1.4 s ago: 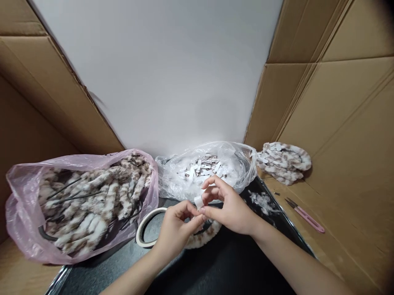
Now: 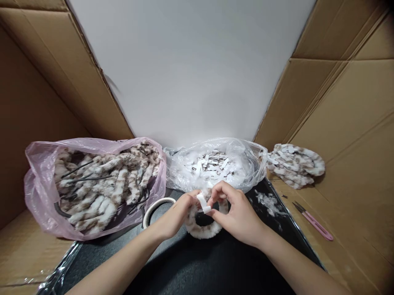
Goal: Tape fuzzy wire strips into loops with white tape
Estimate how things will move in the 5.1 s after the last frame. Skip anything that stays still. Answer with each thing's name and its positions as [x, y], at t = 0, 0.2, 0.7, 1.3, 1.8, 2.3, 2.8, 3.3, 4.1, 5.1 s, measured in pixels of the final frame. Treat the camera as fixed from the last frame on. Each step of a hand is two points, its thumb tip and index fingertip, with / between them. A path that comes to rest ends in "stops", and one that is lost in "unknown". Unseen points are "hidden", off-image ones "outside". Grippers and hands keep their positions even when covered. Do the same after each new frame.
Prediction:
fuzzy white and brown strip with white tape: [204, 226] [204, 224] [216, 207] [218, 210] [210, 197] [211, 201] [204, 204] [205, 216] [205, 212] [219, 217]
left hand: [196, 196]/[200, 210] [202, 196]/[202, 209] [207, 205]/[212, 205] [210, 212]/[213, 214] [211, 211]/[215, 214] [212, 205]/[210, 207] [214, 206]/[209, 206] [209, 205]/[203, 217] [206, 203]/[200, 218] [207, 213]/[215, 210]
right hand: [211, 210]/[213, 203] [213, 212]/[213, 204] [209, 193]/[212, 200] [208, 205]/[212, 190] [210, 197]/[217, 184] [211, 197]/[216, 187] [210, 204]/[214, 193] [208, 213]/[214, 198] [207, 223]/[210, 213] [207, 202]/[208, 210]

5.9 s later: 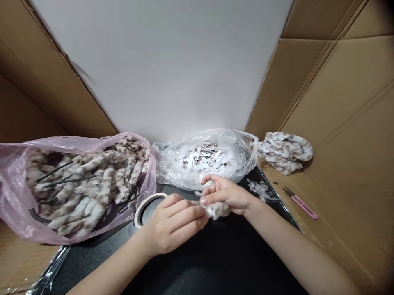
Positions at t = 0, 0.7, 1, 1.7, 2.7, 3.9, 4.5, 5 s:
fuzzy white and brown strip with white tape: [214, 209] [210, 207] [202, 217] [201, 225] [203, 212] [193, 206] [202, 222] [203, 215]
left hand: [203, 218]/[206, 221] [199, 210]/[201, 211] [196, 204]/[193, 212] [199, 203]/[198, 217] [203, 212]/[199, 219] [192, 209]/[192, 215] [192, 202]/[187, 210] [194, 199]/[186, 205]
right hand: [201, 205]/[203, 185] [201, 206]/[215, 180] [205, 207]/[213, 191] [209, 205]/[211, 197] [216, 223]/[207, 200] [197, 206]/[213, 213] [201, 211]/[211, 210] [195, 208]/[210, 213]

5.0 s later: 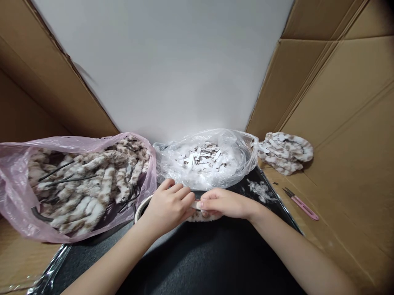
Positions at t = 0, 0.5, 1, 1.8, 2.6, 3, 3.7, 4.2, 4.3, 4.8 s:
fuzzy white and brown strip with white tape: [203, 215] [191, 201] [200, 219] [200, 199] [289, 148] hidden hidden hidden hidden hidden
fuzzy white and brown wire strip: hidden hidden hidden hidden hidden hidden hidden [102, 144] [108, 143] [195, 167]
left hand: [194, 199]/[186, 205] [195, 203]/[191, 205] [188, 195]/[180, 209] [199, 199]/[196, 214] [161, 192]/[165, 186] [94, 200]/[98, 196] [86, 172]/[86, 167] [81, 134]/[89, 153] [86, 131]/[96, 154] [164, 153]/[160, 167]
right hand: [195, 208]/[210, 213] [196, 198]/[208, 211] [204, 180]/[211, 200] [198, 191]/[211, 204] [283, 151]/[283, 149] [272, 163]/[275, 149] [229, 204]/[226, 206] [227, 204]/[223, 207] [218, 207]/[214, 208] [205, 193]/[204, 207]

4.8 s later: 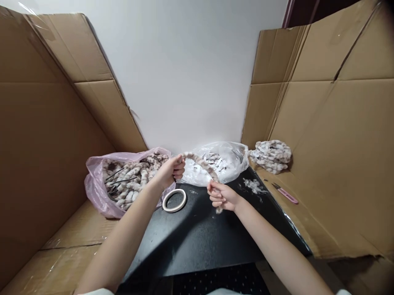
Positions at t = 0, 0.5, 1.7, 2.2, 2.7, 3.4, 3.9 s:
fuzzy white and brown wire strip: [202, 163] [204, 179] [205, 176] [197, 181] [195, 184] [200, 189] [204, 195]
left hand: [185, 155]/[182, 163] [182, 178]/[176, 187] [171, 177]/[166, 184] [159, 174]/[157, 183] [154, 174]/[155, 180] [168, 176]/[169, 176] [178, 180]/[179, 180]
right hand: [209, 179]/[209, 189] [228, 175]/[233, 184] [237, 172]/[244, 181] [223, 182]/[230, 188] [220, 186]/[226, 191] [230, 173]/[229, 178] [239, 171]/[240, 179]

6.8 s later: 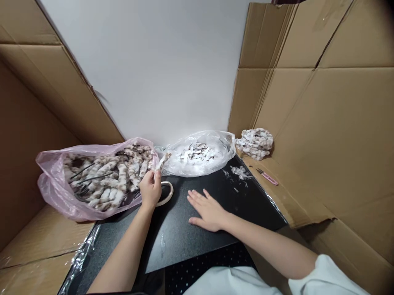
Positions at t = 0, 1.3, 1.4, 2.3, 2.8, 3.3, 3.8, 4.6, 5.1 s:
fuzzy white and brown wire strip: [161, 164] [164, 164] [165, 165] [169, 169] [171, 167] [199, 180] [199, 184] [194, 187] [196, 188]
left hand: [158, 172]/[158, 181] [162, 173]/[162, 180] [163, 173]/[162, 181] [169, 175]/[166, 183] [169, 175]/[166, 184] [197, 188]/[196, 194] [200, 189]/[201, 193] [198, 188]/[199, 195] [199, 191]/[202, 196]
right hand: [188, 221]/[187, 197] [238, 185]/[233, 171] [247, 196]/[241, 178] [245, 177]/[228, 182] [233, 164]/[224, 165] [198, 179]/[194, 181] [205, 172]/[202, 177] [197, 182]/[197, 185] [195, 191]/[196, 187]

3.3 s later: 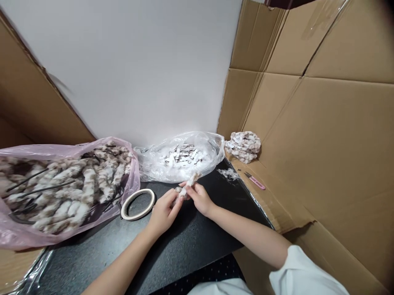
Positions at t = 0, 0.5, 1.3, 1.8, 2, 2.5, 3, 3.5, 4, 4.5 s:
fuzzy white and brown wire strip: [185, 188] [185, 192] [180, 195] [182, 197] [182, 198] stops
right hand: [184, 187]/[179, 189] [192, 179]/[189, 184] [183, 191]/[183, 193] [180, 200]/[182, 196] [186, 196]/[187, 190] [184, 202]/[186, 199] [181, 205]/[183, 201] [184, 201]/[185, 193] [182, 203]/[183, 199] [179, 205]/[181, 203]

